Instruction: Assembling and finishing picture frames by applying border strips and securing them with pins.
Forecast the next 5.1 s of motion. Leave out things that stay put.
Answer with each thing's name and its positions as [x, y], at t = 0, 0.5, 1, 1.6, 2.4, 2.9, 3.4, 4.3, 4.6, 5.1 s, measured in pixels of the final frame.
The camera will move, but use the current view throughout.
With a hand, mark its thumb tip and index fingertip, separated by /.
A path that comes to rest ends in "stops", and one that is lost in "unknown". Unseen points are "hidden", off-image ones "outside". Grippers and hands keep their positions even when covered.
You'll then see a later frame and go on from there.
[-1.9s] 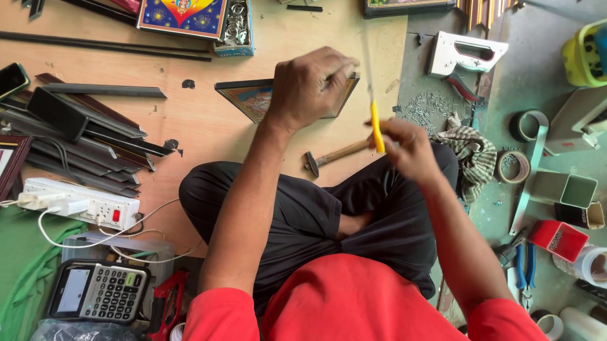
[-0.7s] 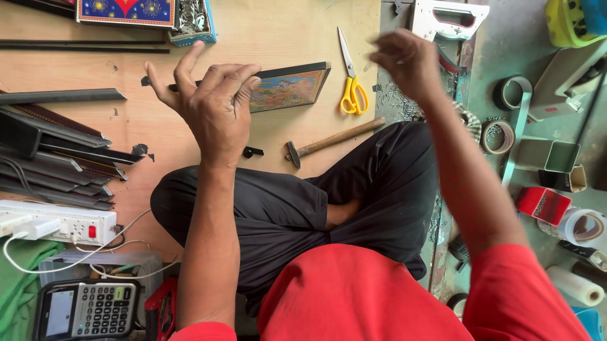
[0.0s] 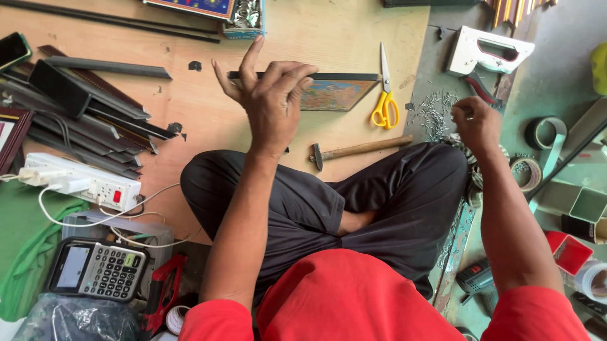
wooden-handled hammer: [358, 149] [358, 149] [358, 149] [358, 149] [357, 147] [385, 95] [373, 86] [361, 135] [353, 133] [348, 132]
colourful picture of a crowd of deities: [315, 92] [320, 91] [319, 93] [316, 92] [326, 95] [328, 93] [324, 90] [334, 52] outside outside
left hand: [316, 79]/[316, 73] [313, 78]/[307, 70] [317, 81]/[311, 72] [321, 81]/[313, 76] [322, 82]/[316, 79] [323, 80]/[317, 78] [312, 79]/[313, 65] [285, 49]/[280, 37] outside outside
right hand: [454, 109]/[456, 106] [359, 71]/[359, 70] [327, 74]/[329, 73] [322, 82]/[318, 77] [376, 153]/[370, 140] [415, 133]/[418, 103] [418, 125]/[407, 99] [380, 141]/[380, 131] [363, 141]/[363, 129] [360, 144]/[360, 131]

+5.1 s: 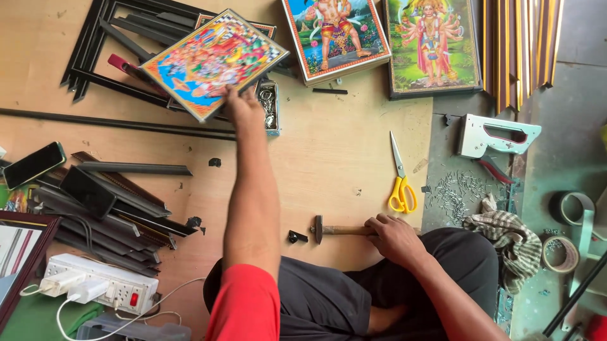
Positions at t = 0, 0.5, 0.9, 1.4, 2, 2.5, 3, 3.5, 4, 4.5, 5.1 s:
colourful picture of a crowd of deities: [214, 64] [220, 78] stops
blue Hanuman picture: [335, 30] [331, 25] [334, 19] [341, 121] [330, 219] [329, 232] [319, 235] [322, 232] [331, 232] [335, 232] [331, 236]
long black border strip: [577, 296] [577, 296] [577, 296] [577, 296] [577, 296] outside [581, 257] [511, 225] [548, 218] [553, 216] [507, 204]
left hand: [227, 85]/[232, 83] [318, 70]/[296, 71] [301, 65]/[297, 68] [225, 106]/[229, 104] [243, 181]/[245, 185] [247, 191]/[246, 184] [253, 186]/[265, 187] [252, 185]/[263, 188] [255, 187]/[266, 192] stops
right hand: [370, 239]/[368, 225] [367, 241]/[366, 230] [366, 238]/[371, 231] [493, 274]/[488, 252] outside outside/[598, 315] unknown

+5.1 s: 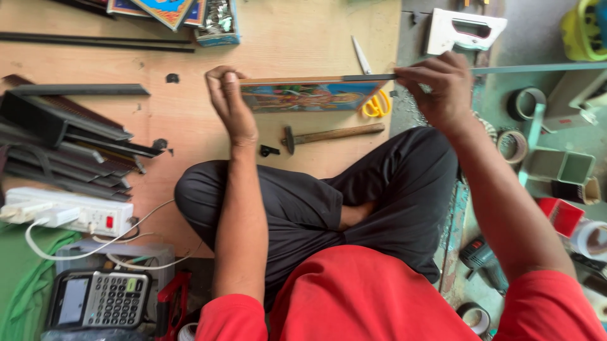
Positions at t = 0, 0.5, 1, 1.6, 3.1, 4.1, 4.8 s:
yellow-handled scissors: [374, 95] [374, 95] [374, 95] [374, 95] [385, 105] [388, 93] [384, 90]
blue Hanuman picture: [308, 95] [280, 99] [304, 96] [291, 93] [279, 95] [282, 101] [275, 98]
long black border strip: [474, 71] [385, 79] [428, 76] [398, 68] [415, 74] [492, 63] [492, 63]
left hand: [229, 74]/[238, 77] [241, 74]/[242, 73] [241, 73]/[237, 76] [228, 76]/[212, 81] [370, 77]/[367, 72] [354, 60]/[364, 49] [340, 80]/[341, 61]
right hand: [400, 80]/[400, 74] [277, 85]/[275, 78] [358, 81]/[353, 76] [353, 73]/[351, 71] [386, 114]/[380, 117] [383, 121]/[390, 115] [374, 78]/[371, 72]

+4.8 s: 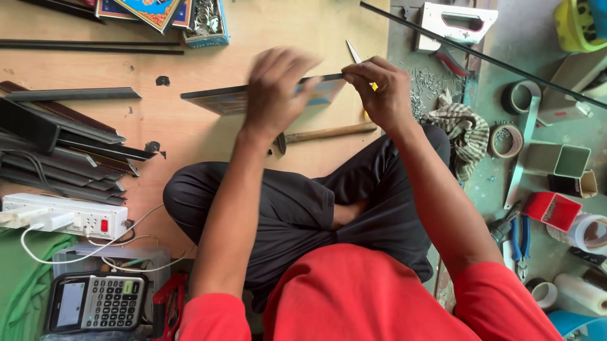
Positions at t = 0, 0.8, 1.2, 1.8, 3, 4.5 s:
blue Hanuman picture: [249, 98] [267, 97] [267, 97] [270, 95] [274, 101] [261, 96]
left hand: [313, 78]/[312, 59] [261, 89]/[251, 79] [260, 91]/[253, 84] [261, 90]/[252, 84] [268, 92]/[258, 87] [270, 92]/[268, 89]
right hand: [348, 75]/[345, 69] [411, 103]/[418, 98] [421, 94]/[427, 92] [408, 104]/[413, 91] [430, 92]/[426, 88] [270, 92]/[261, 81]

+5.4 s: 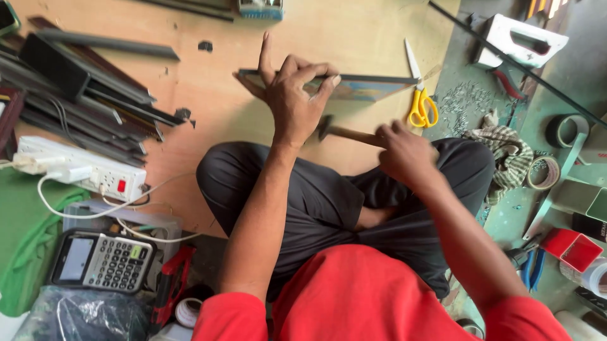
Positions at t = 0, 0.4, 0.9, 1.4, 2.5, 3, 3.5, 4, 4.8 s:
wooden-handled hammer: [365, 138] [407, 94] [405, 102] [385, 94] [367, 135] stops
blue Hanuman picture: [343, 87] [338, 89] [338, 92] [336, 89] [348, 66] [335, 88] [310, 84] stops
long black border strip: [520, 66] [520, 66] [520, 66] [520, 66] [532, 72] [560, 88] [450, 75] [465, 77] [527, 86]
left hand: [337, 79]/[336, 75] [339, 82]/[335, 80] [332, 80]/[333, 74] [327, 79]/[331, 74] [314, 41]/[298, 45] [264, 51]/[278, 62] [274, 56]/[272, 29] [274, 51]/[282, 46] [404, 56]/[428, 54]
right hand: [385, 152]/[380, 136] [432, 141]/[441, 110] [433, 133]/[432, 111] [420, 132]/[418, 101] [439, 28]/[439, 13] [448, 83]/[450, 65] [316, 66]/[311, 55] [310, 66]/[302, 51] [399, 112]/[397, 99]

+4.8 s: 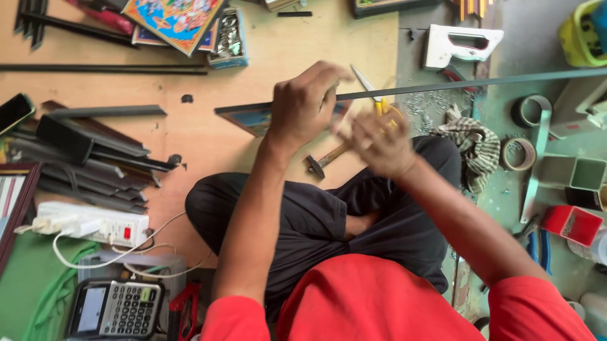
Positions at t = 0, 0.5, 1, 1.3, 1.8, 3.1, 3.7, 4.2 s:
yellow-handled scissors: [378, 102] [378, 102] [380, 107] [396, 124] [356, 131] [380, 116] stops
blue Hanuman picture: [264, 118] [263, 111] [263, 113] [257, 119] [255, 119] [296, 114] [289, 119] [299, 105]
long black border strip: [427, 88] [439, 77] [440, 83] [416, 74] [411, 88] [431, 97] stops
left hand: [335, 80]/[354, 75] [349, 94]/[349, 85] [350, 94]/[348, 87] [349, 90]/[347, 85] [345, 90]/[342, 91] [285, 106]/[287, 96] [276, 102]/[275, 94] [292, 95]/[287, 84]
right hand: [349, 127]/[344, 116] [344, 162]/[339, 153] [381, 130]/[390, 120] [392, 138]/[388, 136] [356, 170]/[356, 147] [366, 97]/[366, 87] [413, 112]/[416, 107] [438, 99]/[445, 94]

